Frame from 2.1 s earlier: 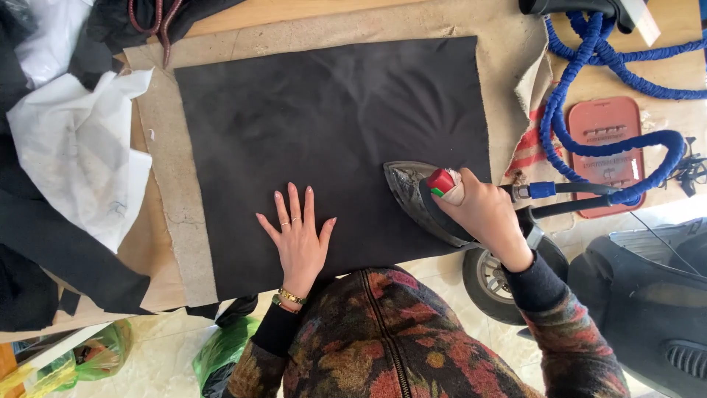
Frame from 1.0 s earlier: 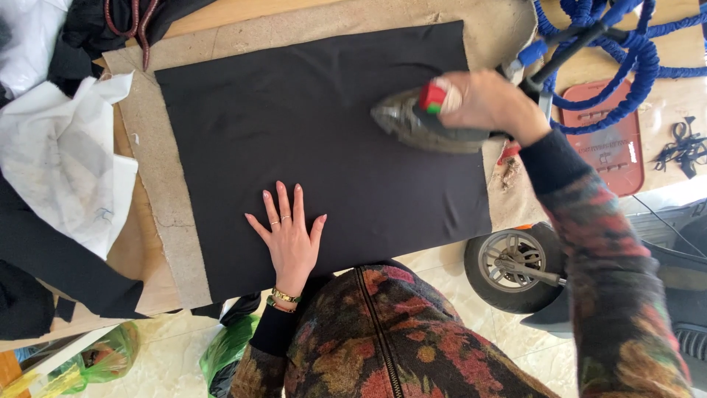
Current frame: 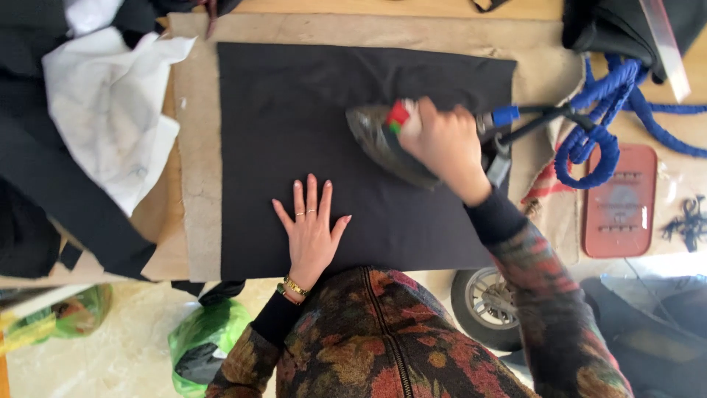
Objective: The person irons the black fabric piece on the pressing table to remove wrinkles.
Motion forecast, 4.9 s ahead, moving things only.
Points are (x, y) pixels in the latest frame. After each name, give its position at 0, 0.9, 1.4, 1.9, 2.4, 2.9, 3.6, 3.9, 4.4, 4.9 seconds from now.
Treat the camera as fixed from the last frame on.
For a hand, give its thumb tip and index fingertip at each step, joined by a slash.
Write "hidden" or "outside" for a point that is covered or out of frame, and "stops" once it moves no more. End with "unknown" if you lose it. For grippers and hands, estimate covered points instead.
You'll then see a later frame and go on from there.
steam iron with red switch and blue hose: (411, 142) (388, 101) (384, 94) (379, 94) (379, 91) (379, 91) (380, 92) (380, 92) (386, 112) (386, 111)
left hand: (349, 216)/(329, 182) (338, 216)/(320, 186) (249, 196)/(265, 209) (254, 197)/(265, 227) (273, 199)/(275, 204) (250, 201)/(279, 171) (304, 201)/(274, 171) (304, 200)/(274, 170) (305, 197)/(279, 169) (305, 197)/(280, 169)
right hand: (403, 134)/(425, 121) (358, 74)/(396, 65) (354, 68)/(396, 65) (348, 66)/(391, 61) (348, 63)/(390, 58) (349, 63)/(393, 57) (351, 64)/(393, 58) (351, 61)/(387, 63) (362, 93)/(391, 73) (360, 93)/(392, 70)

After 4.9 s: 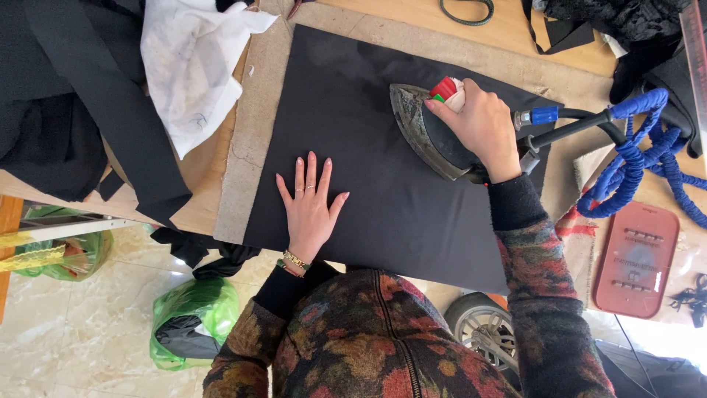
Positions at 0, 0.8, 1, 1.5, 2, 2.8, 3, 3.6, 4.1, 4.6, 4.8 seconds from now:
steam iron with red switch and blue hose: (446, 128) (444, 119) (444, 119) (466, 218) (451, 156) (434, 121) (434, 120) (437, 120) (438, 119) (441, 116) (442, 129)
left hand: (346, 192)/(329, 161) (347, 191)/(328, 157) (347, 189)/(328, 155) (349, 192)/(332, 160) (347, 196)/(332, 165) (278, 381)/(277, 352) (281, 382)/(278, 365) (298, 387)/(306, 340) (311, 327)/(307, 338) (339, 195)/(322, 160) (348, 180)/(331, 146)
right hand: (428, 105)/(461, 92) (427, 81)/(458, 90) (427, 85)/(458, 88) (452, 214)/(484, 204) (433, 143)/(468, 133) (417, 91)/(456, 97) (416, 90)/(455, 96) (418, 91)/(455, 94) (419, 89)/(458, 96) (421, 89)/(457, 81) (426, 102)/(455, 101)

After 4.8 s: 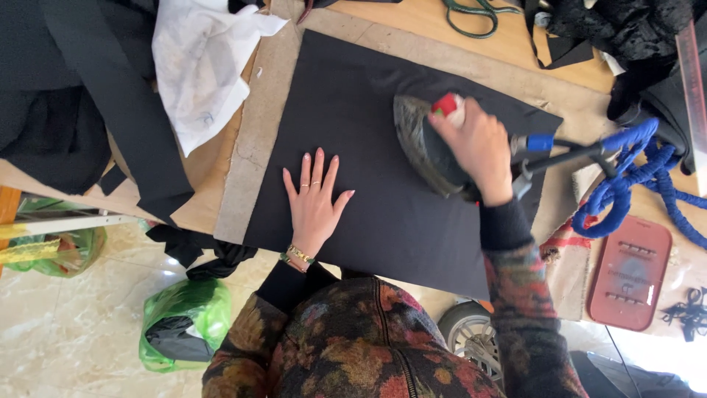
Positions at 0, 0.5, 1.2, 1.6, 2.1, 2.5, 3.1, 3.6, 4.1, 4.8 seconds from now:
steam iron with red switch and blue hose: (446, 145) (439, 172) (440, 132) (437, 131) (435, 128) (428, 164) (428, 171) (466, 227) (506, 145) (486, 118)
left hand: (352, 191)/(336, 157) (355, 190)/(339, 157) (353, 189)/(338, 158) (303, 171)/(351, 150) (274, 109)/(322, 84) (337, 165)/(332, 139) (333, 200)/(315, 167) (336, 201)/(319, 171) (385, 251)/(380, 230) (413, 275)/(407, 262)
right hand: (432, 119)/(460, 118) (424, 156)/(455, 155) (424, 105)/(457, 95) (421, 103)/(454, 100) (421, 94)/(455, 107) (410, 146)/(445, 142) (411, 161)/(442, 144) (463, 213)/(483, 199) (503, 115)/(515, 117) (481, 89)/(509, 76)

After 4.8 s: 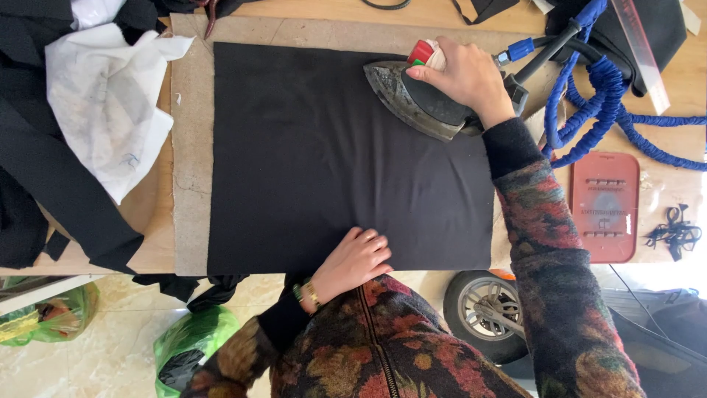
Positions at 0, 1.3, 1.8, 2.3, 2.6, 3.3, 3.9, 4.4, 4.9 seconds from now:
steam iron with red switch and blue hose: (424, 97) (422, 113) (423, 111) (426, 95) (423, 111) (433, 170) (439, 114) (415, 165) (354, 131)
left hand: (390, 269)/(383, 257) (413, 279)/(414, 262) (412, 280)/(411, 271) (413, 278)/(409, 270) (412, 278)/(416, 264) (412, 279)/(417, 263) (414, 272)/(423, 262) (304, 230)/(278, 199) (298, 233)/(272, 204)
right hand: (410, 70)/(437, 50) (409, 90)/(448, 84) (409, 88)/(450, 86) (409, 60)/(443, 63) (408, 86)/(438, 81) (419, 163)/(452, 152) (427, 88)/(470, 91) (399, 158)/(432, 144) (329, 117)/(364, 96)

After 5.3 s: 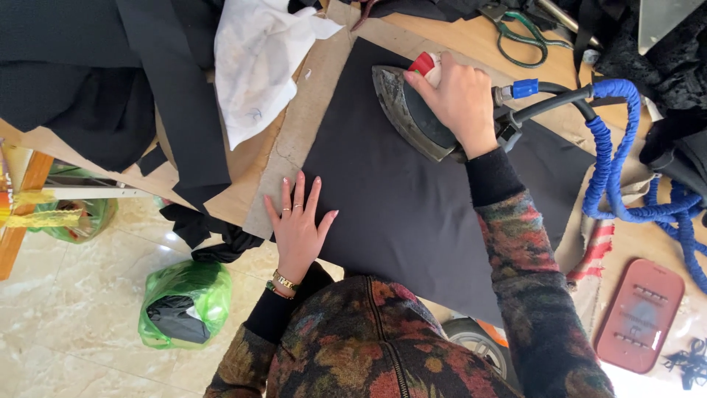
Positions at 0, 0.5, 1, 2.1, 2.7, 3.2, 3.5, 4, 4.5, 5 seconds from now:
steam iron with red switch and blue hose: (422, 111) (421, 111) (423, 130) (386, 97) (387, 96) (387, 96) (387, 96) (396, 130) (390, 121) (390, 121)
right hand: (407, 74)/(443, 75) (403, 76)/(440, 74) (410, 95)/(440, 99) (368, 60)/(401, 61) (366, 60)/(402, 61) (365, 60)/(401, 60) (366, 61)/(400, 57) (372, 111)/(405, 95) (369, 93)/(403, 82) (373, 84)/(403, 88)

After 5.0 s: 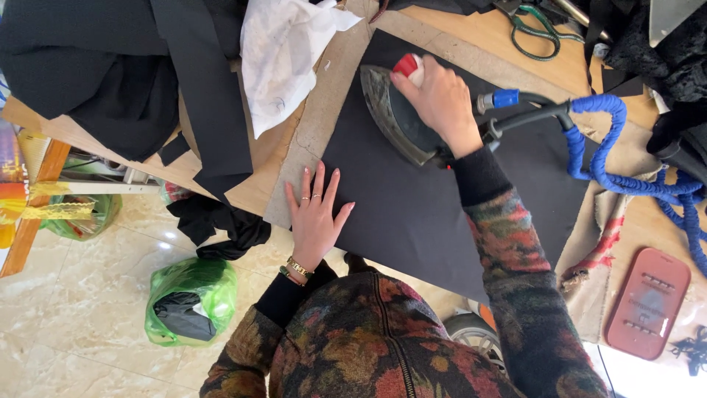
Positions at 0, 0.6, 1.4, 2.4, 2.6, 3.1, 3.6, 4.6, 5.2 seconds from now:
steam iron with red switch and blue hose: (409, 114) (403, 178) (391, 170) (387, 163) (388, 163) (402, 115) (406, 134) (379, 159) (389, 197)
left hand: (353, 203)/(338, 170) (342, 207)/(323, 174) (333, 208)/(323, 181) (333, 207)/(331, 192) (334, 207)/(327, 189) (331, 206)/(325, 188) (317, 209)/(325, 190) (319, 213)/(322, 195) (324, 212)/(323, 196)
right hand: (394, 76)/(422, 82) (387, 173)/(410, 153) (373, 159)/(401, 140) (369, 150)/(398, 130) (370, 146)/(400, 130) (384, 84)/(420, 75) (387, 111)/(420, 103) (353, 155)/(386, 130) (366, 198)/(395, 168)

